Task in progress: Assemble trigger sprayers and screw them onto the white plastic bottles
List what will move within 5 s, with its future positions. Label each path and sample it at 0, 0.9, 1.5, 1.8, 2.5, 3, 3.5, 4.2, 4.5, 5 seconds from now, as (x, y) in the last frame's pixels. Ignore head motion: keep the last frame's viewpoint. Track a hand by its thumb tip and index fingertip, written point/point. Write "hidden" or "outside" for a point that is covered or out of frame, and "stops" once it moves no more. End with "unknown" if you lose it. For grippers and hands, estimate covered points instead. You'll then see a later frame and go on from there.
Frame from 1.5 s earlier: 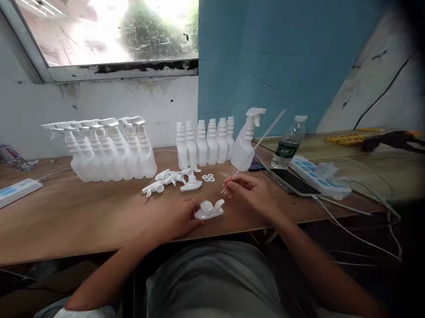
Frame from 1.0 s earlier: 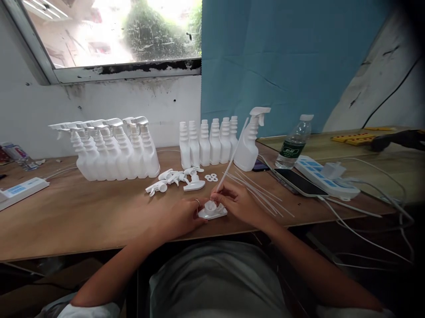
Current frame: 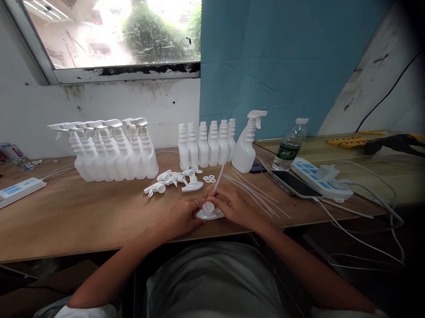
white trigger sprayer head: (210, 212) (207, 214) (226, 198) (228, 194) (307, 184) (301, 177) (291, 166) (202, 135) stops
thin translucent dip tube: (218, 181) (205, 181) (256, 158) (248, 153) (241, 186) (243, 183) (246, 177) hidden hidden hidden
white plastic bottle: (183, 148) (183, 148) (183, 148) (183, 148) (179, 145) (171, 166) (189, 182) (202, 188) stops
left hand: (204, 221)/(208, 213) (204, 220)/(200, 219) (198, 196)/(197, 184) (188, 140)/(182, 125) (184, 146)/(183, 135) (184, 169)/(191, 159) (199, 188)/(210, 176) (205, 176)/(203, 156) (196, 136)/(191, 125) (197, 139)/(187, 139)
right hand: (209, 197)/(211, 203) (206, 202)/(211, 210) (221, 205)/(227, 197) (226, 200)/(234, 193) (303, 190)/(296, 180) unknown

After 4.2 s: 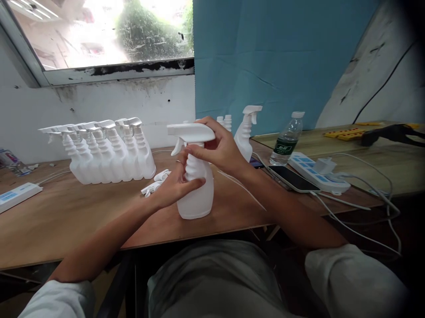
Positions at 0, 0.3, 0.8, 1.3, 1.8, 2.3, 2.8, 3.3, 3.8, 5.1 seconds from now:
white trigger sprayer head: (193, 133) (190, 133) (190, 134) (188, 136) (188, 136) (193, 134) (193, 134) (195, 135) (184, 139) (146, 122)
white plastic bottle: (196, 187) (196, 188) (196, 187) (194, 188) (194, 188) (197, 190) (199, 189) (199, 188) (188, 185) (154, 154)
left hand: (199, 175)/(197, 155) (186, 135)/(182, 123) (187, 138)/(178, 138) (188, 139)/(180, 137) (188, 139)/(179, 138) (188, 137)/(185, 133) (184, 194)/(184, 183) (193, 204)/(185, 189) (193, 206)/(175, 204) (193, 213)/(189, 212)
right hand: (186, 148)/(191, 136) (185, 150)/(193, 136) (193, 151)/(193, 143) (190, 152)/(197, 126) (193, 148)/(189, 144) (183, 150)/(184, 145) (180, 157)/(187, 154) (187, 162)/(197, 146) (185, 186)/(195, 163) (150, 150)/(155, 136)

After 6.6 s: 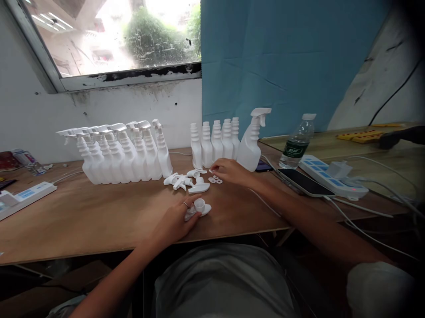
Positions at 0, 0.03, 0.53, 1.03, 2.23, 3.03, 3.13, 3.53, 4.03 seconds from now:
small white ring gasket: (211, 170) (210, 171) (198, 203) hidden hidden hidden hidden hidden hidden
thin translucent dip tube: hidden hidden hidden hidden (258, 188) (228, 173) (222, 167) (217, 165) (217, 166)
left hand: (198, 213)/(201, 196) (198, 213)/(200, 195) (200, 215)/(199, 195) (200, 218)/(201, 207) (200, 216)/(199, 200) (201, 217)/(201, 201) stops
right hand: (212, 174)/(210, 173) (212, 173)/(210, 172) (208, 212)/(199, 207) (204, 218)/(200, 208) (270, 188)/(269, 193) (214, 187)/(215, 191) (207, 190)/(209, 196) (204, 193)/(207, 198) (205, 194)/(208, 199)

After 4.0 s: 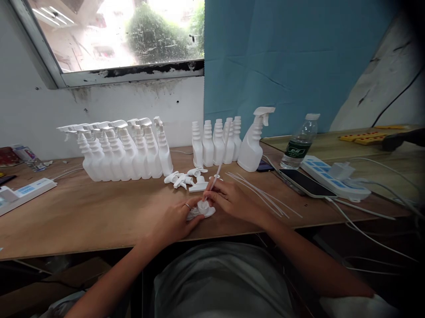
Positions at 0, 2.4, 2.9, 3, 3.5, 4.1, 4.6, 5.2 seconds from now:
white plastic bottle: (197, 146) (200, 142) (211, 152) (224, 155) (225, 179) (222, 180) stops
white trigger sprayer head: (203, 209) hidden hidden (332, 173) (235, 127) (225, 126) (221, 127) (221, 129)
thin translucent dip tube: (220, 165) hidden hidden (273, 167) hidden hidden hidden hidden
left hand: (201, 216)/(204, 198) (196, 156)/(195, 140) (198, 159)/(209, 146) (205, 164)/(217, 148) (220, 196)/(219, 169) (228, 126)/(227, 114) (218, 129)/(210, 128) (216, 132)/(209, 129)

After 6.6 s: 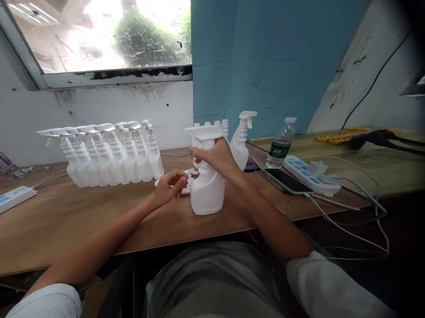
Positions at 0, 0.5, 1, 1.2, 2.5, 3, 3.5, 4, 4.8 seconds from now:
white plastic bottle: (207, 185) (213, 183) (176, 148) (168, 154) stops
white trigger sprayer head: (206, 133) (211, 129) (176, 115) (169, 123) (158, 124) stops
white trigger sprayer head: (162, 181) (162, 181) (162, 181) (162, 181) (160, 183) (188, 205) (191, 214) (195, 215) (195, 214)
small white ring gasket: hidden hidden hidden hidden (203, 180) (202, 178) (192, 209) hidden hidden
left hand: (185, 179)/(186, 180) (204, 209)/(193, 203) (205, 219)/(195, 217) (204, 219)/(195, 217) (157, 189)/(161, 183) (186, 209)/(189, 198) (194, 219)/(191, 202) (195, 221)/(191, 208) (193, 222)/(195, 216)
right hand: (191, 149)/(197, 150) (205, 159)/(219, 153) (176, 134)/(179, 128) (168, 139)/(170, 134) (207, 183)/(206, 187) (206, 179)/(202, 180) (201, 214)/(193, 212) (200, 218)/(191, 211) (202, 216)/(192, 216)

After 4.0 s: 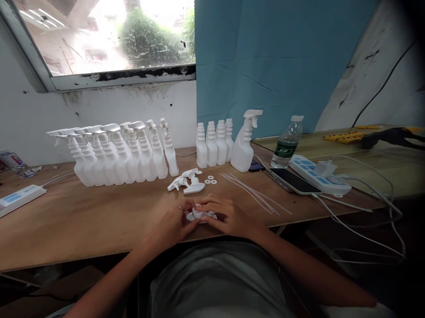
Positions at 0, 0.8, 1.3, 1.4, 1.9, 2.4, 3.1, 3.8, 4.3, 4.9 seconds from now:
thin translucent dip tube: hidden hidden hidden hidden hidden (244, 186) (257, 162) (236, 143) (206, 166) (202, 170)
left hand: (199, 220)/(195, 207) (197, 221)/(199, 215) (199, 221)/(198, 216) (198, 222)/(197, 217) (197, 221)/(199, 207) (197, 222)/(201, 209) (197, 221)/(199, 209) (202, 221)/(201, 205) (202, 220)/(201, 210) (203, 221)/(201, 210)
right hand: (204, 217)/(196, 211) (207, 216)/(197, 215) (207, 212)/(198, 215) (206, 213)/(199, 215) (215, 205)/(204, 205) (245, 189)/(248, 190) (254, 166)/(256, 166) (221, 166)/(219, 178) (205, 165)/(210, 186) (202, 170)/(208, 188)

